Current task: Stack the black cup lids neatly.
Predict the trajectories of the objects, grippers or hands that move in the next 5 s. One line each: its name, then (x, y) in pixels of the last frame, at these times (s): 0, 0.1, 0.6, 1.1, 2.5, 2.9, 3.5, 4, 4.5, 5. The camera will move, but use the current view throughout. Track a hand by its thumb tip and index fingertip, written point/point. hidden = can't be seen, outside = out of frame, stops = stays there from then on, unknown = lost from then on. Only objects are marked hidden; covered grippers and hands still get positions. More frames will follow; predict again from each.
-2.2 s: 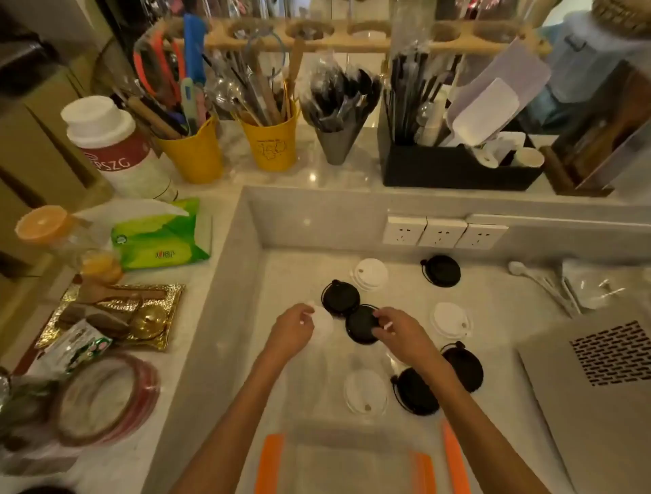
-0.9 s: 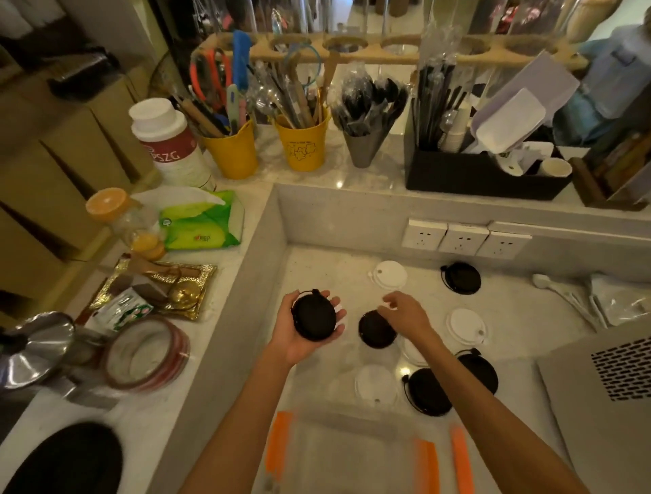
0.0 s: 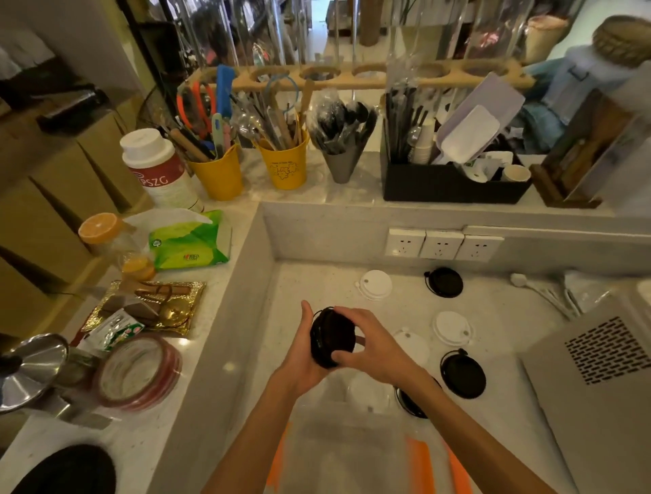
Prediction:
black cup lid: (334, 338) (339, 340) (344, 355) (358, 351) hidden hidden hidden hidden hidden hidden
black cup lid: (413, 401) (413, 401) (413, 401) (413, 401) (372, 364) (379, 358) (374, 356) hidden hidden hidden
black cup lid: (463, 374) (463, 374) (463, 374) (463, 374) (463, 374) (463, 374) (456, 365) (393, 358) (394, 360) (389, 335)
left hand: (306, 303)/(346, 317) (313, 303)/(354, 319) (326, 309)/(362, 329) (359, 317)/(381, 331) (351, 331)/(382, 337) (378, 330)/(398, 339) (376, 327)/(389, 333) (374, 327)/(395, 328) (380, 326)/(397, 330) (396, 316)/(403, 324)
right hand: (333, 356)/(333, 309) (335, 360)/(336, 311) (347, 378)/(330, 328) (368, 373)/(375, 296) (353, 369)/(380, 342) (372, 364)/(382, 331) (444, 381)/(473, 363) (384, 367)/(401, 333) (381, 378)/(397, 331) (396, 323)/(398, 308)

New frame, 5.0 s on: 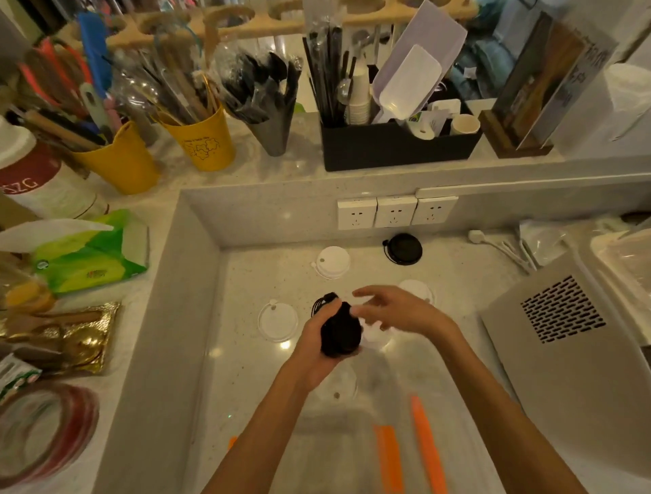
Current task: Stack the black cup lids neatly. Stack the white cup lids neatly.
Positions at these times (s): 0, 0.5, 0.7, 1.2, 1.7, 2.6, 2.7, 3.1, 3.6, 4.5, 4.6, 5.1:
black cup lid: (341, 330) (308, 316) (299, 321) hidden hidden hidden hidden hidden hidden hidden hidden hidden
black cup lid: (404, 249) (396, 248) (398, 255) (314, 358) (289, 406) (278, 429) (285, 455) (309, 451) (285, 443) (293, 448) stops
left hand: (348, 306)/(358, 311) (310, 293)/(322, 299) (303, 298)/(316, 303) (269, 324)/(318, 320) (253, 390)/(300, 348) (257, 424)/(265, 412) (273, 440)/(282, 429) (243, 425)/(258, 411) (244, 432)/(252, 409) (244, 430)/(252, 406) (245, 432)/(253, 407) (246, 428)/(256, 400)
right hand: (350, 312)/(353, 292) (394, 263)/(408, 240) (393, 269)/(411, 242) (287, 389)/(317, 331) (252, 454)/(294, 378) outside/(295, 397) outside/(261, 422) (278, 488)/(294, 426) (261, 490)/(274, 427) (282, 486)/(299, 433) (285, 483)/(299, 433) (293, 449)/(307, 436)

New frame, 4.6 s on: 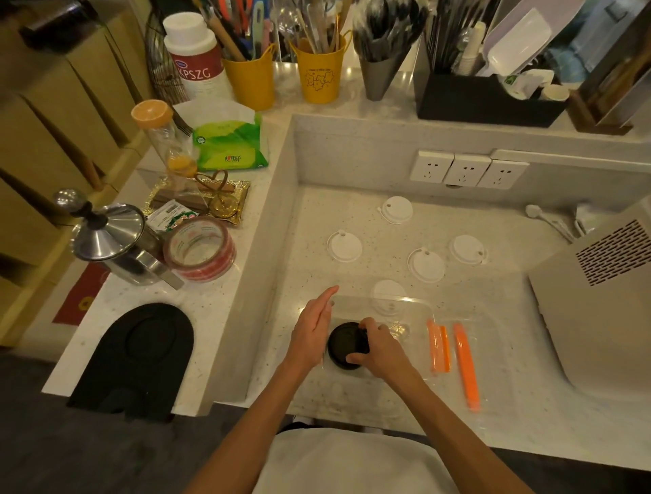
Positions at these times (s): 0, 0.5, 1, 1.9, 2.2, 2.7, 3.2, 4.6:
white cup lid: (345, 245) (345, 245) (345, 245) (347, 244) (348, 233) (343, 242) hidden hidden
white cup lid: (397, 210) (397, 210) (397, 210) (397, 210) (389, 208) (391, 234) (349, 237) (321, 253)
white cup lid: (389, 296) (389, 296) (389, 296) (389, 296) (389, 296) (389, 296) (389, 296) (384, 274)
left hand: (329, 302)/(339, 285) (330, 301)/(338, 284) (334, 245)/(337, 238) (341, 218)/(360, 229) (339, 203)/(364, 217) (339, 216)/(354, 229) (325, 200)/(356, 209) (303, 221)/(326, 224)
right hand: (346, 358)/(360, 327) (364, 326)/(374, 322) (397, 249)/(394, 249) (346, 237)/(349, 235) (374, 199)/(382, 192) (390, 234)/(400, 214) (353, 222)/(365, 212) (378, 282)/(385, 255)

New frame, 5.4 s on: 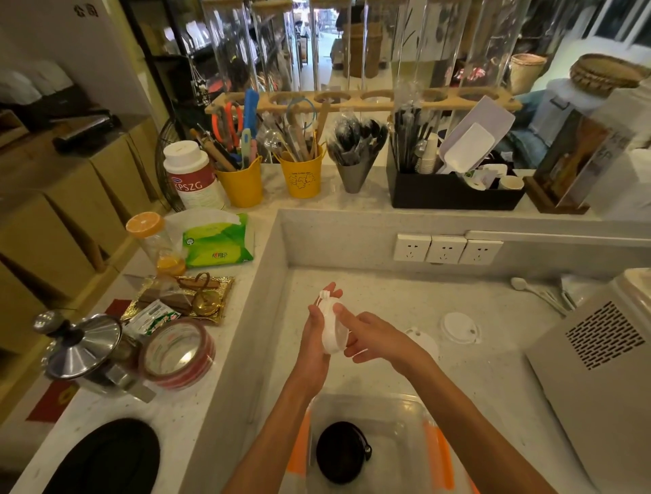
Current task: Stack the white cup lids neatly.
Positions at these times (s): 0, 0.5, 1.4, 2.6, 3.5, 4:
white cup lid: (422, 344) (422, 344) (352, 337) (353, 343) hidden hidden
white cup lid: (460, 327) (460, 327) (460, 327) hidden (363, 366) (349, 382)
left hand: (316, 301)/(334, 286) (316, 309)/(333, 306) (332, 306)/(358, 307) (362, 315)/(365, 310) (342, 330)/(370, 339) (351, 363)/(357, 350)
right hand: (335, 303)/(337, 334) (410, 332)/(423, 309) (353, 348)/(362, 299) (430, 308)/(456, 296) (363, 381)/(363, 323) (339, 408)/(356, 350)

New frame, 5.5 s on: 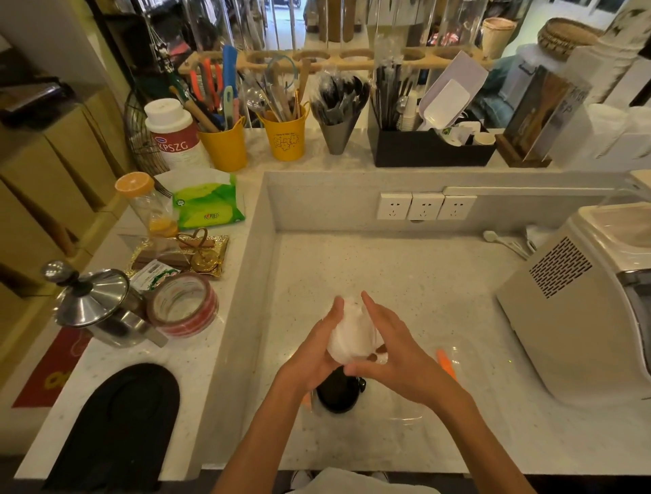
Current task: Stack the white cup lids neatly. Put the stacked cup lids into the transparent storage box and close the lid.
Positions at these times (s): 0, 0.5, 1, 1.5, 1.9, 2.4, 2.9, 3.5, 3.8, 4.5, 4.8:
white cup lid: (354, 334) (362, 336) (372, 343) (366, 361) (375, 353) (374, 361) (380, 358) (379, 376) (375, 382) stops
left hand: (341, 294)/(368, 305) (355, 307)/(374, 317) (363, 310)/(379, 342) (371, 332)/(372, 346) (372, 329)/(376, 349) (379, 355)/(378, 339) (359, 347)/(370, 342) (361, 392)/(338, 368) (342, 394)/(336, 366) (338, 381)/(337, 361) (342, 385)/(337, 362)
right hand: (343, 368)/(362, 292) (352, 352)/(366, 300) (360, 351)/(372, 304) (360, 390)/(358, 318) (361, 366)/(381, 328) (368, 344)/(382, 321) (371, 384)/(380, 330) (371, 394)/(382, 349) (371, 403)/(382, 367) (359, 399)/(374, 368) (355, 401)/(380, 366)

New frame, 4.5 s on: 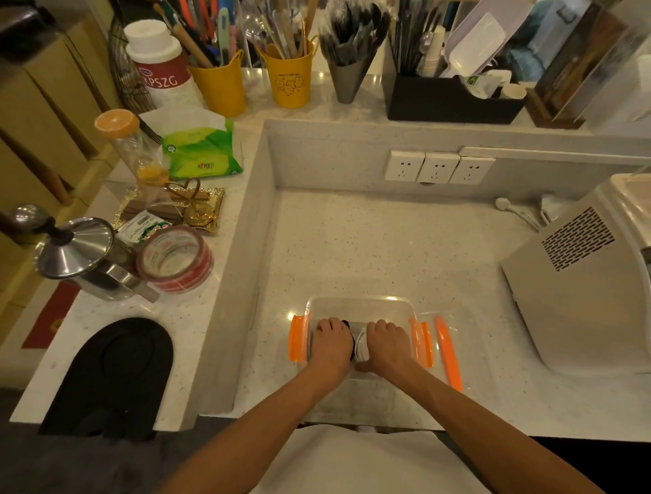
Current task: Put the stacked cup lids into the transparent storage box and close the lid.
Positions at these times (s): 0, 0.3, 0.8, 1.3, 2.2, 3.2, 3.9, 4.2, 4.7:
white cup lid: (366, 345) (368, 346) (367, 345) (369, 349) (371, 347) (382, 342) (383, 343) (379, 342) (376, 343)
left hand: (335, 342)/(335, 323) (339, 346)/(335, 324) (334, 344)/(334, 327) (335, 343)/(335, 324) (338, 350)/(334, 322) (361, 338)/(357, 326) (367, 338)/(358, 326) (365, 337)/(360, 331) (349, 354)/(345, 348)
right hand: (354, 360)/(372, 331) (351, 361)/(377, 329) (353, 351)/(379, 332) (370, 363)/(363, 332) (371, 357)/(371, 322) (364, 355)/(376, 367) (361, 354)/(378, 352) (360, 357)/(381, 348) (364, 358)/(377, 352)

